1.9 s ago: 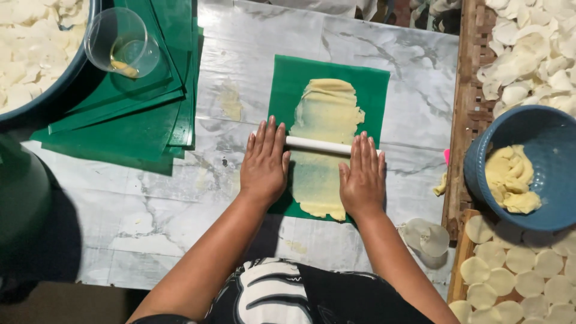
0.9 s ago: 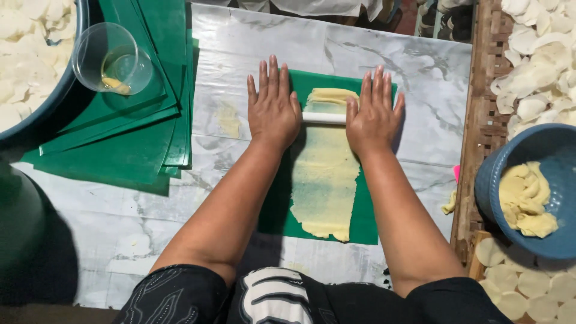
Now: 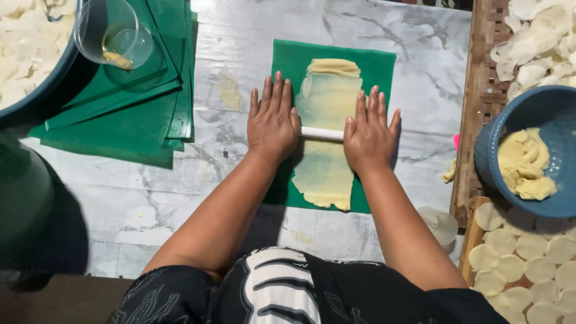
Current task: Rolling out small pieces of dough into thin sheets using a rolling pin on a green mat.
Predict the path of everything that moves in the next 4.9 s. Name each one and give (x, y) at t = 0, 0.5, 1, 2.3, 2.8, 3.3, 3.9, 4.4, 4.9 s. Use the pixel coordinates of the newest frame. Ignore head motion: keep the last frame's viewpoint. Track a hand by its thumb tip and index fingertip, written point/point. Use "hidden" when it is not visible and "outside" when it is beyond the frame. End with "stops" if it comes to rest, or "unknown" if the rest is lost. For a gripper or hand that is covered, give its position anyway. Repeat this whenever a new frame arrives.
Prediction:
white rolling pin: (322, 134) (322, 142) (318, 163) (314, 180) (315, 189) (315, 220) (323, 152) (328, 114) (327, 93)
left hand: (296, 111)/(287, 82) (296, 103)/(283, 75) (288, 152)/(278, 123) (287, 165)/(280, 138) (287, 180)/(279, 153) (272, 216)/(278, 208) (305, 144)/(295, 117) (287, 65)/(273, 33) (298, 61)/(285, 33)
right hand: (349, 119)/(361, 94) (348, 109)/(365, 87) (345, 156)/(362, 133) (337, 172)/(352, 145) (334, 190)/(353, 161) (356, 230)/(349, 219) (340, 144)/(361, 117) (377, 83)/(384, 60) (359, 60)/(369, 35)

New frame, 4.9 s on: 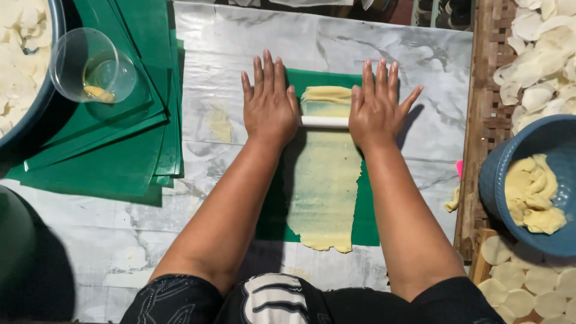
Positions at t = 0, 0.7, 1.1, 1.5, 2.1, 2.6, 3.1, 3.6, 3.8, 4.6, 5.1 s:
white rolling pin: (324, 121) (323, 115) (326, 109) (326, 122) (331, 104) (328, 101) (325, 105) (326, 95) (326, 114) (321, 104) (324, 85)
left hand: (292, 89)/(278, 59) (295, 69)/(279, 40) (312, 85)/(315, 75) (311, 115)/(314, 106) (308, 100)/(316, 82) (307, 94)/(303, 67) (299, 100)/(291, 75) (298, 81)/(292, 54) (293, 100)/(287, 74) (288, 80)/(279, 46) (288, 44)/(277, 12)
right hand: (357, 88)/(368, 61) (348, 84)/(365, 57) (345, 92)/(343, 81) (343, 114)/(353, 102) (349, 111)/(363, 80) (342, 102)/(361, 73) (344, 104)/(362, 74) (355, 108)/(356, 98) (352, 122)/(357, 97) (347, 86)/(365, 60) (346, 52)/(357, 23)

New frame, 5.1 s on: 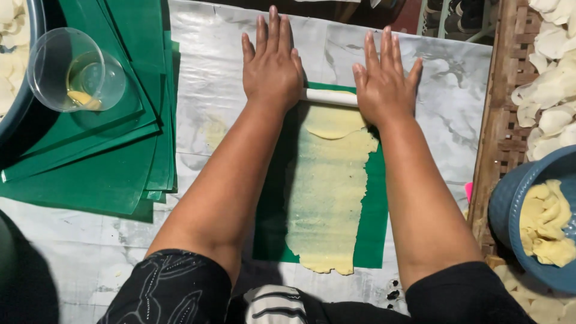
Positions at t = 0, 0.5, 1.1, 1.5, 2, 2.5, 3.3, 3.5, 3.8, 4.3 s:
white rolling pin: (331, 97) (324, 118) (323, 131) (326, 108) (325, 109) (322, 88) (331, 125) (331, 104) (329, 106) (336, 138)
left hand: (295, 51)/(283, 16) (294, 96)/(286, 65) (294, 114)/(284, 85) (294, 69)/(284, 33) (292, 75)/(283, 43) (277, 13)/outside (317, 97)/(310, 62) (316, 55)/(309, 17) (311, 53)/(296, 15) (306, 85)/(286, 47)
right hand: (358, 64)/(370, 32) (351, 115)/(366, 84) (349, 127)/(372, 99) (354, 79)/(370, 51) (355, 89)/(368, 61) (363, 81)/(376, 83) (369, 111)/(389, 87) (371, 72)/(386, 44) (366, 68)/(384, 37) (390, 94)/(404, 69)

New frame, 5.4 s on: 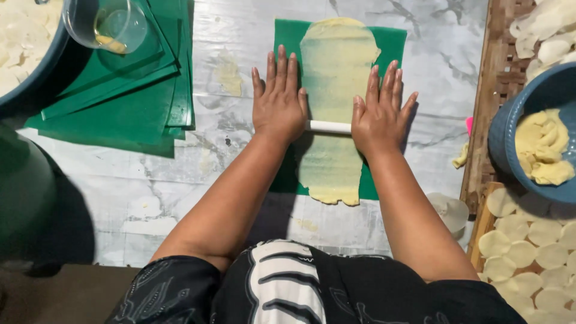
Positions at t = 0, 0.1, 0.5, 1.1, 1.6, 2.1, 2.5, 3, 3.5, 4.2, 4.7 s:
white rolling pin: (329, 127) (327, 137) (328, 154) (319, 184) (317, 205) (318, 233) (321, 230) (322, 229) (318, 237) (301, 229) (301, 229)
small lump of yellow dough: (553, 172) (553, 172) (553, 172) (553, 172) (553, 172) (553, 172) (553, 172) outside outside (300, 130) (295, 132)
left hand: (306, 90)/(293, 57) (302, 110)/(295, 76) (295, 101)/(280, 63) (291, 168)/(283, 136) (289, 181)/(283, 152) (321, 219)/(319, 188) (328, 219)/(333, 194) (329, 221)/(333, 194) (328, 231)/(329, 203) (267, 187)/(268, 169) (304, 111)/(306, 90)
right hand: (356, 99)/(375, 69) (355, 120)/(368, 92) (368, 106)/(387, 76) (348, 172)/(357, 146) (347, 186)/(355, 158) (364, 229)/(360, 212) (539, 175)/(567, 175) outside outside (291, 135)/(307, 115) (308, 161)/(311, 149)

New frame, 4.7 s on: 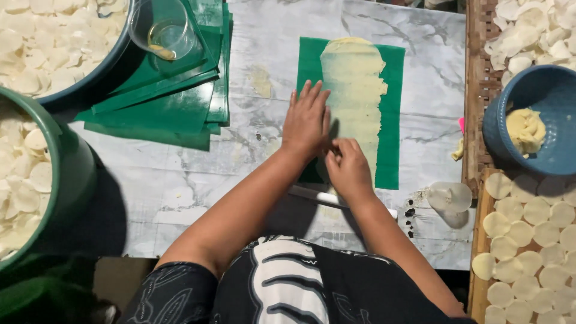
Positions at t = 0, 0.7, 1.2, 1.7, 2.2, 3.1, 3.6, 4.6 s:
white rolling pin: (337, 201) (358, 188) (324, 113) (319, 109) (316, 110) (311, 107) (309, 115) (314, 119)
left hand: (328, 108)/(330, 91) (329, 91)/(319, 67) (293, 96)/(287, 72) (288, 93)/(280, 64) (290, 100)/(281, 73) (286, 94)/(274, 67) (284, 101)/(275, 74) (285, 92)/(274, 61)
right hand: (330, 154)/(332, 143) (369, 204)/(367, 195) (339, 106)/(350, 117) (337, 112)/(344, 125) (335, 117)/(345, 94) (329, 105)/(341, 115) (333, 110)/(340, 115) (333, 102)/(346, 81)

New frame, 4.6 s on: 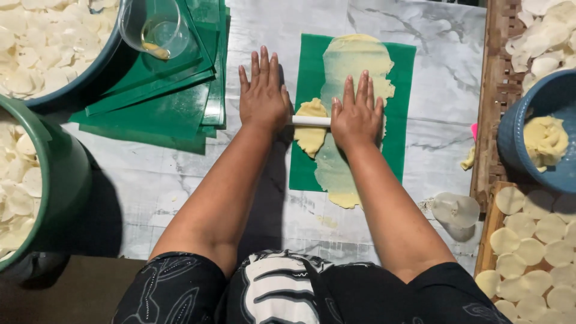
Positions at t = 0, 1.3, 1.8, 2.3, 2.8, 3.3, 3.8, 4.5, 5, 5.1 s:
white rolling pin: (312, 121) (309, 116) (309, 126) (309, 141) (310, 125) (309, 132) (308, 138) (314, 101) (310, 136) (311, 146)
left hand: (284, 88)/(273, 54) (286, 74)/(279, 42) (286, 99)/(281, 70) (282, 135)/(277, 108) (283, 95)/(278, 63) (282, 112)/(279, 84) (282, 124)/(277, 96) (283, 46)/(273, 15) (282, 130)/(278, 106) (280, 138)/(276, 113)
right hand: (335, 99)/(351, 76) (333, 85)/(356, 59) (333, 110)/(347, 86) (324, 147)/(336, 123) (332, 102)/(347, 78) (328, 122)/(344, 100) (321, 132)/(335, 110) (328, 53)/(352, 26) (321, 145)/(326, 124) (325, 156)/(324, 140)

